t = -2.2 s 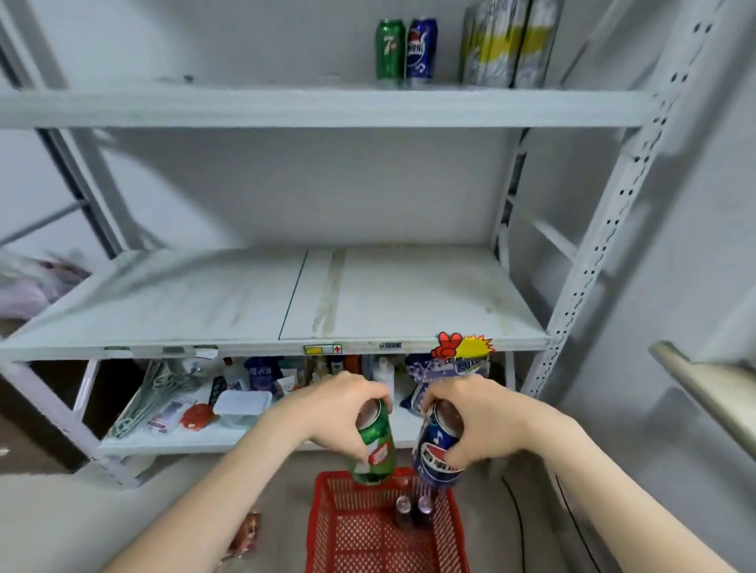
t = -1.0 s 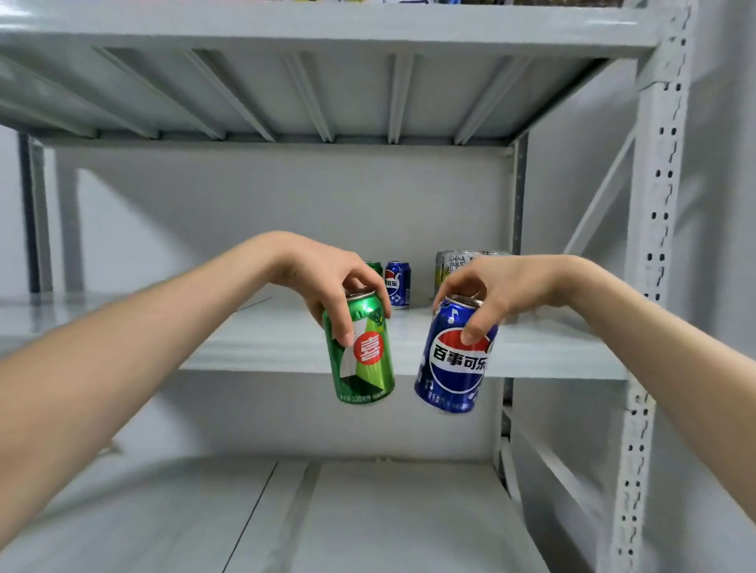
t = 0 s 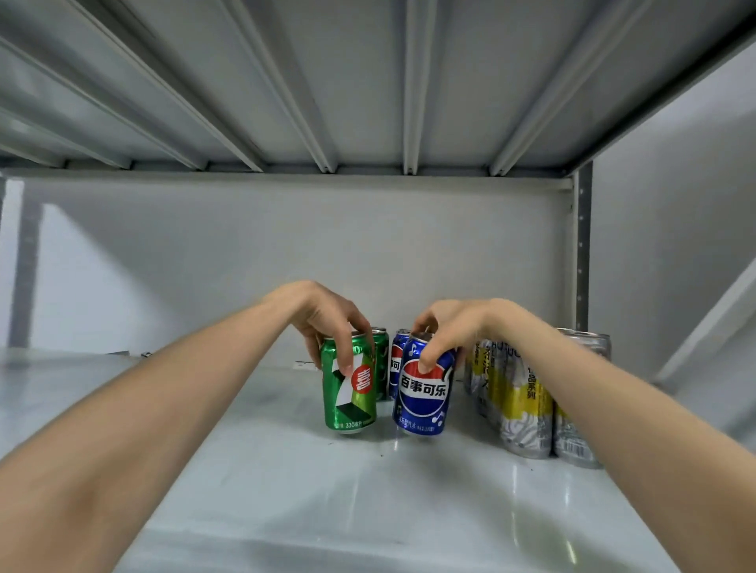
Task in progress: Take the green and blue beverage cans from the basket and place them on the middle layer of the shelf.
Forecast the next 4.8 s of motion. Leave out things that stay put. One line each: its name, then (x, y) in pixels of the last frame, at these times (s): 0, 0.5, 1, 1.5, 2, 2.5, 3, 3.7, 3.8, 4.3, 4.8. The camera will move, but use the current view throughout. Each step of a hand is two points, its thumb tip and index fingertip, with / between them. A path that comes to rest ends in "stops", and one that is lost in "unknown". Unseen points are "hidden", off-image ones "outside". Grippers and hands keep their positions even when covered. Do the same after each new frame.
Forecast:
green 7-Up can: (350, 383) (348, 385) (347, 384) (360, 379) stops
blue Pepsi can: (424, 385) (408, 388) (406, 387) (407, 384) (407, 378) stops
left hand: (344, 372)/(368, 354) (350, 380)/(370, 349) (357, 406)/(352, 370) (367, 395)/(354, 364) (365, 389)/(357, 362) (369, 388)/(351, 365) (341, 384)/(322, 352) (296, 433)/(290, 390) (286, 452)/(281, 407) outside unknown
right hand: (422, 366)/(415, 346) (401, 371)/(399, 352) (393, 403)/(405, 379) (394, 402)/(414, 376) (401, 395)/(416, 370) (394, 388)/(420, 368) (405, 387)/(422, 342) (396, 443)/(432, 401) (396, 461)/(435, 415) outside unknown

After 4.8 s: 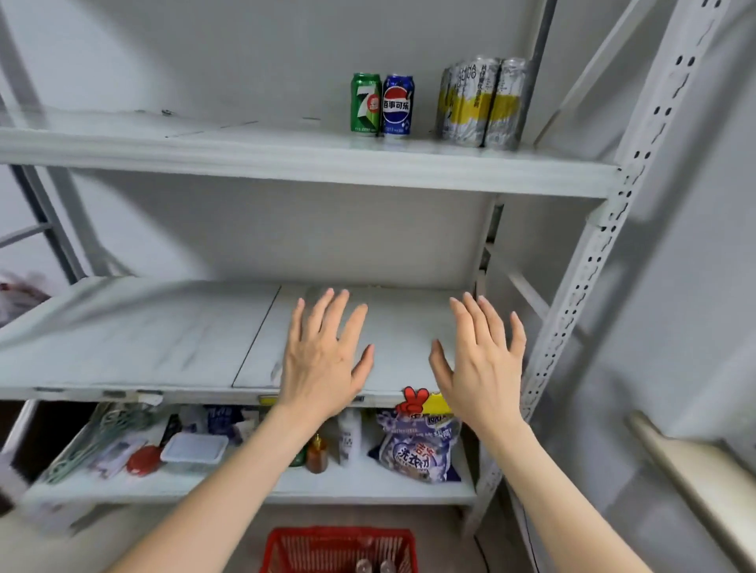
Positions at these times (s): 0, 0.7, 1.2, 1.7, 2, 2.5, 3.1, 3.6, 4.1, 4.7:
green 7-Up can: (364, 567) (364, 567) (364, 567) (364, 567) (364, 567) (364, 567) outside outside (348, 548) (345, 500)
blue Pepsi can: (387, 567) (387, 567) (387, 567) (387, 567) (387, 567) (387, 567) outside outside (384, 548) (388, 503)
left hand: (368, 343)/(352, 308) outside/(328, 557) outside outside outside/(355, 554) outside/(365, 554) outside/(369, 561) outside/(359, 563) (345, 569)/(352, 529) (344, 530)/(352, 475)
right hand: (440, 338)/(461, 305) outside outside outside outside outside/(395, 567) outside/(391, 561) outside/(387, 569) (379, 562)/(389, 536) (380, 524)/(389, 480)

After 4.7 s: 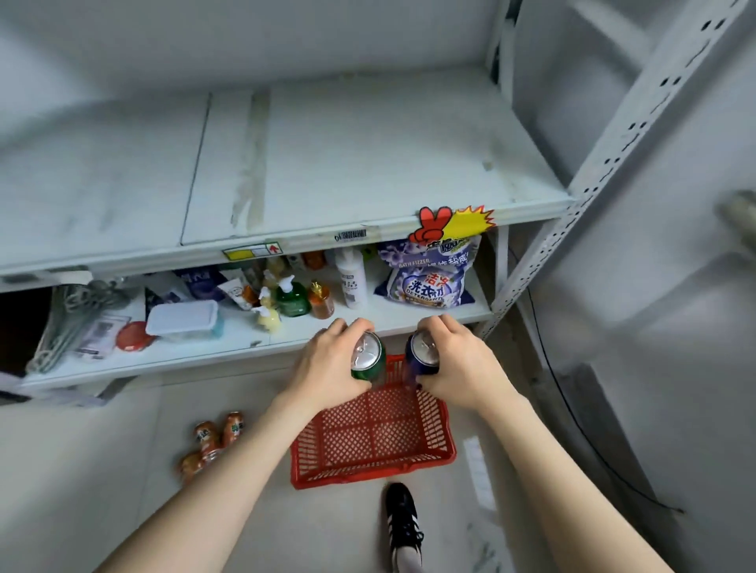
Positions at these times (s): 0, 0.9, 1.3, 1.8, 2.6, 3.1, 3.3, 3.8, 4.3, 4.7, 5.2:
green 7-Up can: (367, 357) (436, 88) hidden hidden outside outside outside outside outside outside outside
blue Pepsi can: (423, 353) (704, 18) hidden hidden outside outside outside outside outside outside outside
left hand: (372, 387)/(371, 329) (528, 116)/outside unknown
right hand: (416, 376)/(419, 327) outside unknown

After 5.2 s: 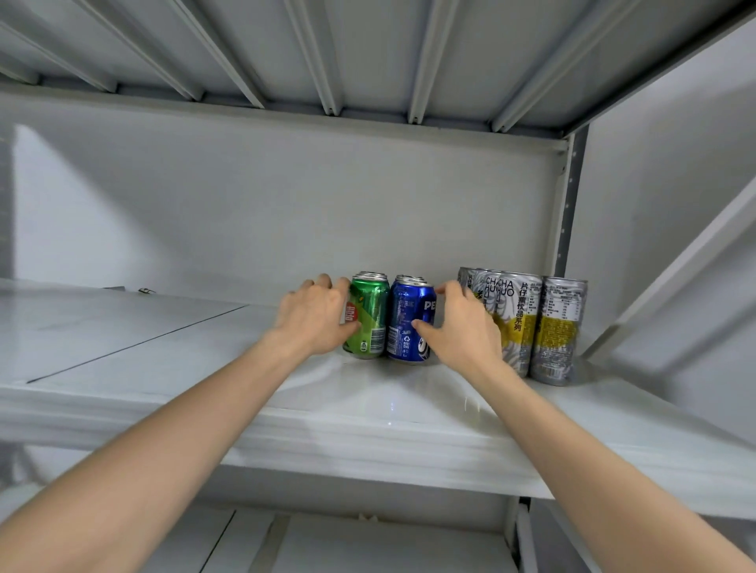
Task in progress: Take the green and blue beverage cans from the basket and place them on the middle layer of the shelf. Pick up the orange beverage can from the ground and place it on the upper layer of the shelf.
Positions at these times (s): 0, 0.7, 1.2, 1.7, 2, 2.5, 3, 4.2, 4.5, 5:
left hand: (362, 320)/(343, 284) (305, 389)/(292, 342) outside/(276, 540) outside unknown
right hand: (413, 321)/(439, 294) (420, 401)/(449, 354) outside/(463, 558) outside unknown

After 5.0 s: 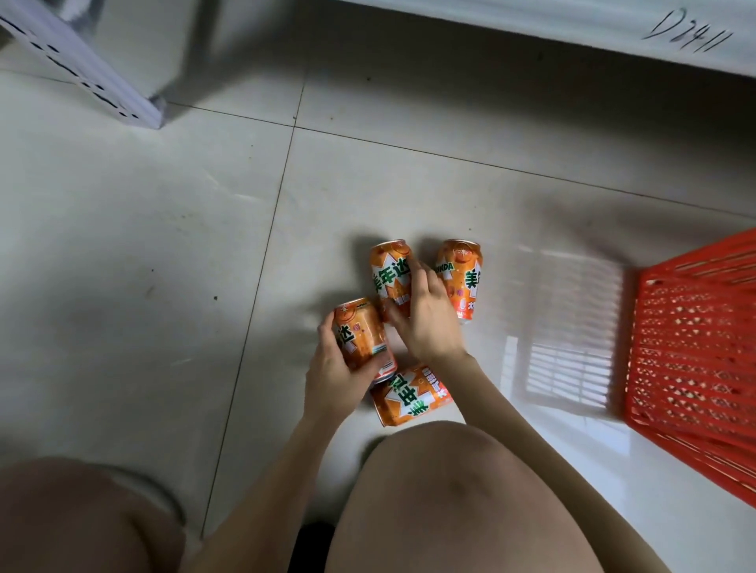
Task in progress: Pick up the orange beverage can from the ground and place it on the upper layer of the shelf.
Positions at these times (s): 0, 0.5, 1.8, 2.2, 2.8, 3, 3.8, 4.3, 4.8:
left hand: (394, 353)/(337, 312) (369, 357)/(340, 322) unknown

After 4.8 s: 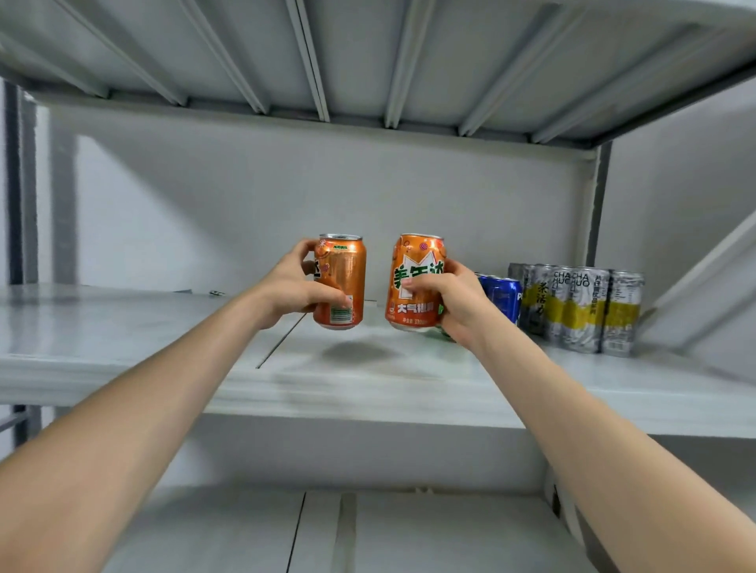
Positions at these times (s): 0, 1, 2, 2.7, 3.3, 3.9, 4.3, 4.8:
orange Mirinda can: (416, 281) (382, 283) (379, 293) stops
left hand: (349, 304)/(335, 249) (353, 293)/(348, 265) (344, 301)/(340, 281) (349, 298)/(340, 280) (339, 292)/(333, 266) (314, 318)/(312, 283) (298, 368)/(290, 327) outside
right hand: (399, 285)/(417, 261) (368, 286)/(385, 269) (372, 298)/(390, 284) (370, 296)/(390, 283) (370, 298)/(393, 274) (373, 319)/(390, 284) (391, 393)/(416, 346) outside

